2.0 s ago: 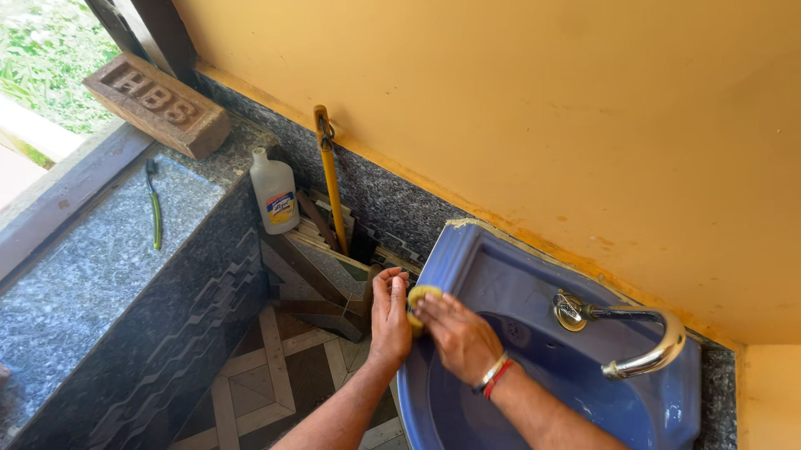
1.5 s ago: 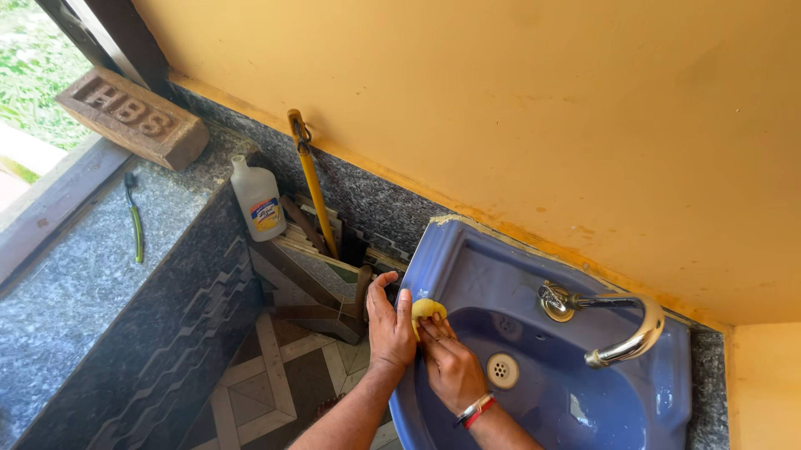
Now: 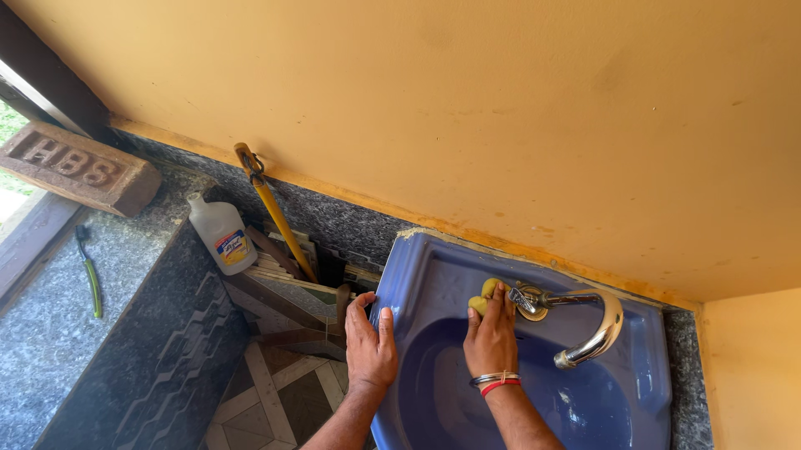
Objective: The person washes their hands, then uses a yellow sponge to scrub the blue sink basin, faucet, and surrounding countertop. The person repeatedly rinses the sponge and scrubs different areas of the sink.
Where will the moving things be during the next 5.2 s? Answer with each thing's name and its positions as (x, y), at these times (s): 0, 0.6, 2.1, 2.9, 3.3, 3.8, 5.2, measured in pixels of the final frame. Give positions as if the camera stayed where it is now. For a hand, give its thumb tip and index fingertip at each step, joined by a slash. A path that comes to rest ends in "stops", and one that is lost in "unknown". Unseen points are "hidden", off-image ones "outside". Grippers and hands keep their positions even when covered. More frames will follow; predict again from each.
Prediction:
yellow sponge: (486, 297) (482, 303) (387, 363) (380, 341) outside (383, 278) (371, 310)
left hand: (386, 308)/(370, 296) (386, 309)/(371, 296) (343, 309)/(348, 297) (305, 333)/(329, 319) (303, 340)/(328, 326) (297, 343)/(324, 328) (325, 300)/(334, 293)
right hand: (470, 309)/(495, 287) (475, 328)/(473, 293) (402, 394)/(381, 356) (403, 363)/(364, 343) outside (369, 299)/(373, 286) (380, 335)/(365, 313)

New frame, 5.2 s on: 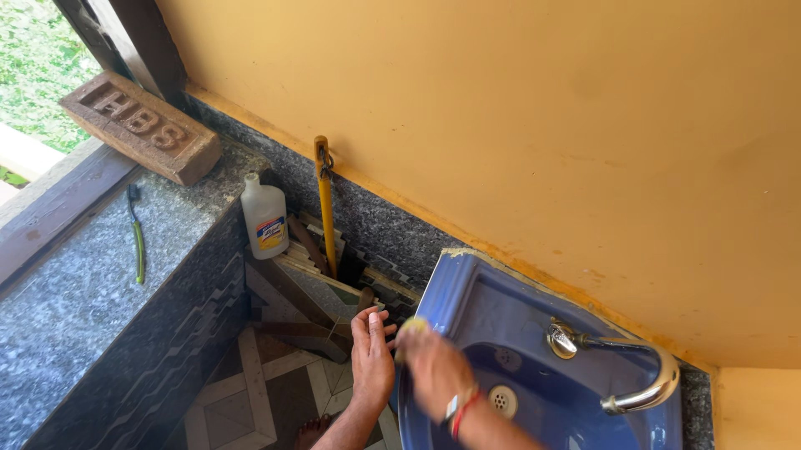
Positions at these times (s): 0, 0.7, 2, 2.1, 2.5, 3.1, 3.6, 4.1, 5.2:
yellow sponge: (413, 331) (424, 330) (435, 345) (444, 322) (450, 317) (507, 320) (473, 325) (508, 316) (522, 344)
left hand: (374, 315)/(377, 309) (371, 318)/(373, 311) (408, 332)/(399, 320) (408, 332)/(399, 320) (415, 335)/(404, 323) stops
right hand: (421, 358)/(406, 333) (423, 342)/(419, 334) (434, 369)/(435, 334) (444, 340)/(458, 306) (449, 329)/(456, 299) (510, 339)/(509, 309) (467, 347)/(467, 317) (493, 323)/(502, 302) (524, 360)/(530, 335)

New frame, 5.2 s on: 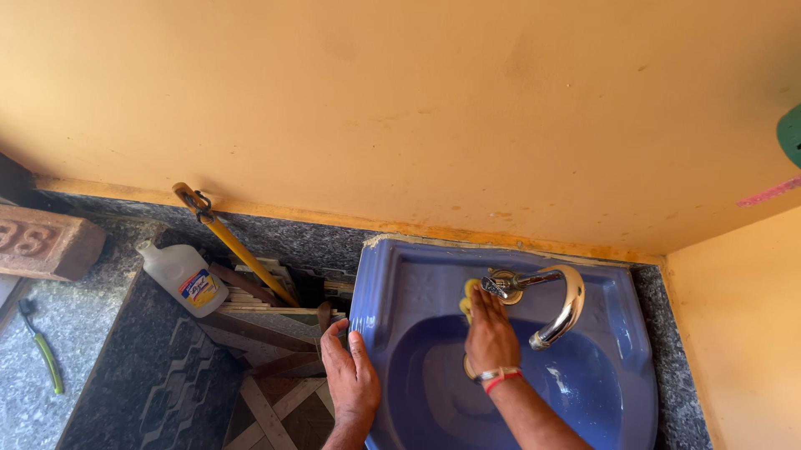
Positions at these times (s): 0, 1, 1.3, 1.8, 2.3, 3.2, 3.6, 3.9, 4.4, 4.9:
yellow sponge: (472, 297) (539, 303) (569, 304) (528, 279) (589, 300) (527, 285) (597, 322) (614, 377) (586, 289) (608, 353)
left hand: (354, 334)/(345, 324) (401, 285)/(381, 270) (402, 280)/(375, 268) (406, 281)/(371, 267) (406, 286)/(371, 271) (404, 284)/(370, 268) (408, 286)/(373, 270) (408, 285)/(373, 269) (405, 287)/(371, 270) (397, 285)/(362, 270)
right hand: (477, 312)/(476, 286) (529, 332)/(520, 316) (567, 330)/(565, 301) (525, 302)/(518, 276) (583, 323)/(585, 298) (530, 314)/(520, 283) (602, 356)/(592, 322) (614, 412)/(606, 377) (581, 310)/(584, 283) (609, 386)/(606, 354)

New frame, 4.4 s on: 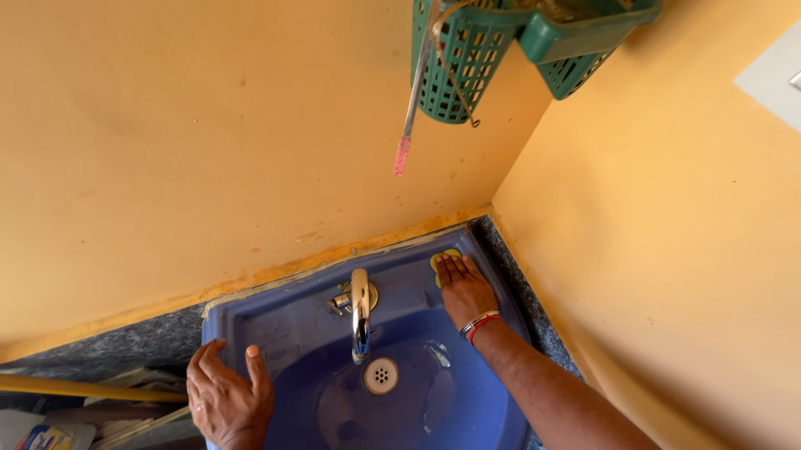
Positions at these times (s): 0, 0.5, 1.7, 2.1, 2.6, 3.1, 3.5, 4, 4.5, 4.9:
yellow sponge: (446, 262) (480, 312) (488, 269) (478, 249) (494, 266) (483, 255) (491, 277) (483, 264) (480, 261) (434, 250)
right hand: (448, 283)/(443, 258) (492, 342)/(479, 314) (491, 291)/(484, 265) (484, 259)/(482, 240) (490, 278)/(494, 257) (482, 265)/(486, 250) (490, 289)/(494, 272) (484, 268)/(485, 262) (480, 276)/(479, 253) (425, 273)/(429, 242)

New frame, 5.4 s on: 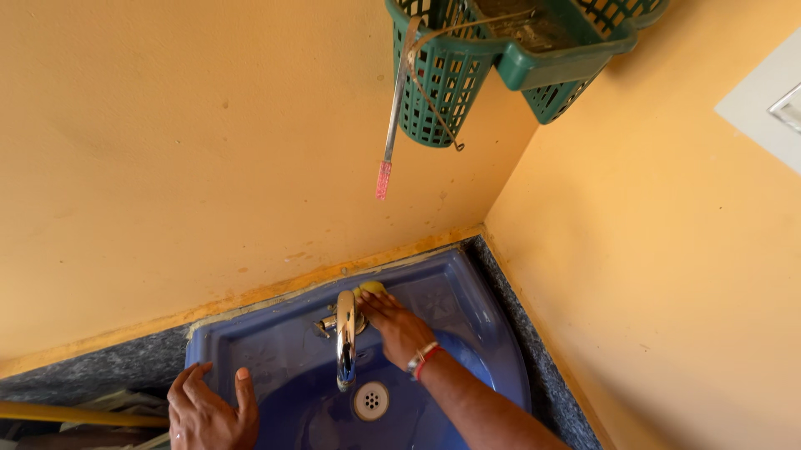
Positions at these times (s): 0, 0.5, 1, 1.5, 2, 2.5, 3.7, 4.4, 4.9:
yellow sponge: (369, 294) (436, 280) (384, 299) (477, 344) (507, 360) (488, 412) (507, 393) outside (507, 357)
right hand: (389, 324)/(362, 295) (417, 307)/(428, 274) (405, 337)/(386, 303) (489, 387)/(474, 346) (507, 402)/(503, 355) outside/(481, 416) (522, 436)/(503, 400) outside (520, 391)/(501, 361)

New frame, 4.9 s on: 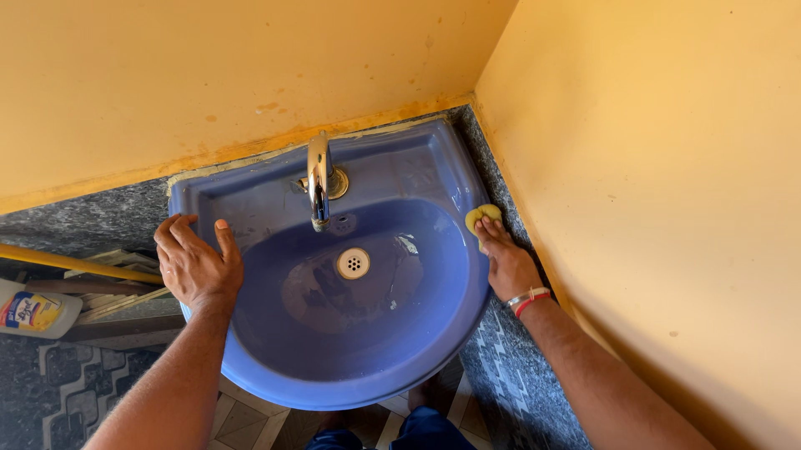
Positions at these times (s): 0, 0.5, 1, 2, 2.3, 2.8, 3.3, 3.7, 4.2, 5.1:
yellow sponge: (483, 220) (418, 339) (452, 316) (365, 393) (415, 373) (271, 381) (177, 326) (201, 376) (302, 398) (266, 402)
left hand: (221, 222)/(189, 220) (217, 219)/(187, 219) (219, 220)/(189, 219) (197, 265)/(169, 252) (164, 342)/(136, 333) (171, 388)/(151, 381) (160, 412)/(146, 405) (144, 406)/(135, 398) (151, 403)/(146, 395) (151, 426)/(147, 418)
right hand: (493, 250)/(477, 223) (439, 361)/(414, 349) (482, 334)/(448, 322) (413, 394)/(369, 404) (453, 375)/(417, 383) (316, 383)/(268, 393) (217, 323)/(171, 334) (253, 366)/(198, 387) (330, 409)/(307, 403) (311, 408)/(273, 413)

